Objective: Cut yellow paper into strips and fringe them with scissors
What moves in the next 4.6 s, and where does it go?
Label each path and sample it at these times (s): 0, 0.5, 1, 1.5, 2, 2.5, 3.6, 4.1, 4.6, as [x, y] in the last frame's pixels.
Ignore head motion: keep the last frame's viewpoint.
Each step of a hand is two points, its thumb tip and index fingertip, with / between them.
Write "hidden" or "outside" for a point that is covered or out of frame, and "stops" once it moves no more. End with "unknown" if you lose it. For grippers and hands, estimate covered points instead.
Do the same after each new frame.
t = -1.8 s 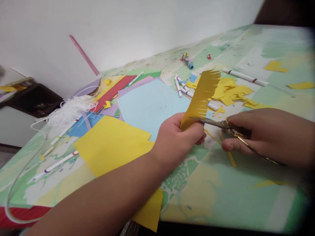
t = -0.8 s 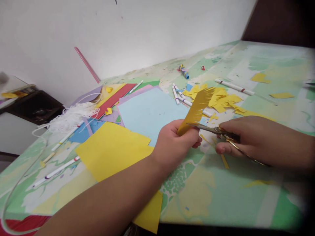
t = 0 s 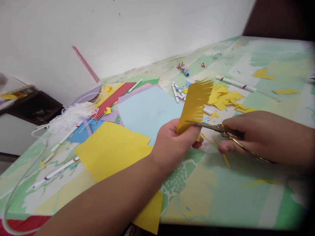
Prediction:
fringed yellow paper strip: [195, 107] [189, 106] [183, 108] [190, 109] [191, 110] [190, 107] [201, 110] [200, 108] [198, 108]
left hand: [202, 125]/[200, 137] [199, 126]/[196, 133] [196, 121]/[194, 127] [202, 124]/[199, 131] [202, 126]/[199, 131] [197, 125]/[196, 130] [197, 128]/[198, 136] [198, 131]/[200, 138] [198, 130]/[198, 138]

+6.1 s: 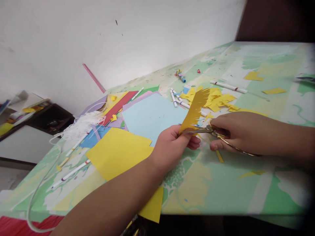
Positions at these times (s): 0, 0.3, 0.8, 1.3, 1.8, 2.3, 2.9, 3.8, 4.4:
fringed yellow paper strip: [194, 111] [188, 108] [187, 107] [187, 108] [185, 103] [187, 103] [186, 106] [180, 105] [178, 107]
left hand: [195, 129]/[197, 135] [193, 129]/[193, 134] [192, 126]/[192, 132] [191, 127]/[191, 135] [189, 124]/[190, 130] [190, 125]/[191, 130] [190, 126]/[191, 133] [189, 125]/[191, 133] [187, 124]/[190, 133]

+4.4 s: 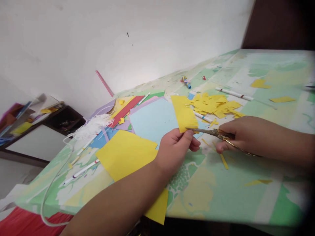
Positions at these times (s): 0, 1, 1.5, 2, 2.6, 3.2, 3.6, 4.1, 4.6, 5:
gold-handled scissors: [219, 134] [219, 132] [218, 135] [218, 135] [218, 134] [218, 135] [220, 134] [220, 135] [224, 122] [231, 116]
fringed yellow paper strip: [184, 113] [178, 117] [182, 117] [183, 118] [183, 117] [183, 120] [185, 122] [183, 126] [186, 139] [186, 136]
left hand: [192, 129]/[195, 138] [188, 126]/[189, 135] [190, 127]/[192, 139] [190, 127]/[193, 137] [191, 128]/[194, 139] [191, 130]/[194, 142] [191, 130]/[193, 143] [191, 129]/[193, 143] [181, 127]/[183, 125] [190, 140]/[184, 138]
right hand: [213, 147]/[232, 144] [214, 148]/[228, 143] [214, 149]/[228, 144] [213, 149]/[228, 145] [213, 148]/[227, 145] [214, 149]/[229, 147] [214, 148]/[234, 145] [215, 147]/[234, 144] [217, 134]/[226, 131] [219, 124]/[231, 126]

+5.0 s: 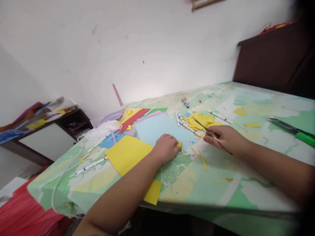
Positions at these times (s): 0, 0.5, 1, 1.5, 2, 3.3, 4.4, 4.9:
gold-handled scissors: [211, 132] [215, 126] [221, 122] [213, 129] [189, 119] [185, 136] [198, 125] [205, 121]
fringed yellow paper strip: [180, 145] [180, 151] [180, 150] [174, 137] [165, 133] [175, 144] [176, 134] [200, 121]
left hand: [182, 148]/[179, 147] [177, 146]/[181, 142] [178, 149]/[179, 148] [174, 136]/[174, 135] [162, 124]/[167, 125] [172, 130]/[174, 131] [169, 134]/[167, 130] [193, 119]/[189, 110]
right hand: [202, 137]/[212, 140] [207, 130]/[220, 134] [212, 126]/[222, 132] [206, 135]/[219, 139] [181, 122]/[183, 130] [182, 143]/[186, 145] [190, 129]/[193, 133] unknown

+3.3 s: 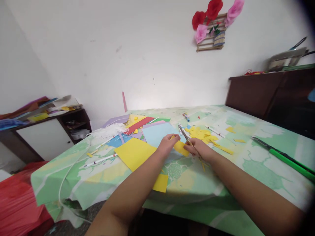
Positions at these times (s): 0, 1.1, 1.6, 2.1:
gold-handled scissors: [188, 142] [199, 135] [205, 132] [211, 129]
fringed yellow paper strip: [181, 147] [181, 140] [200, 132] [196, 134]
left hand: [180, 135]/[180, 137] [176, 139]/[174, 136] [195, 130]/[192, 122] [167, 131]/[166, 128]
right hand: [186, 147]/[189, 149] [192, 137]/[195, 141] unknown

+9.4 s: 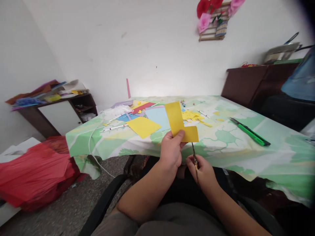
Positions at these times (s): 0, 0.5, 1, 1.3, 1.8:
gold-handled scissors: [195, 159] [192, 157] [208, 153] stops
L-shaped yellow paper piece: [177, 125] [178, 131] [177, 135] [186, 140] [188, 144]
left hand: [184, 130]/[182, 128] [186, 137]/[184, 136] [183, 140]/[181, 137] [192, 149]/[191, 146] [192, 151]/[191, 149]
right hand: [186, 159]/[187, 163] [183, 158]/[184, 163] [195, 152]/[192, 152] [199, 151]/[195, 152] [198, 151]/[194, 153]

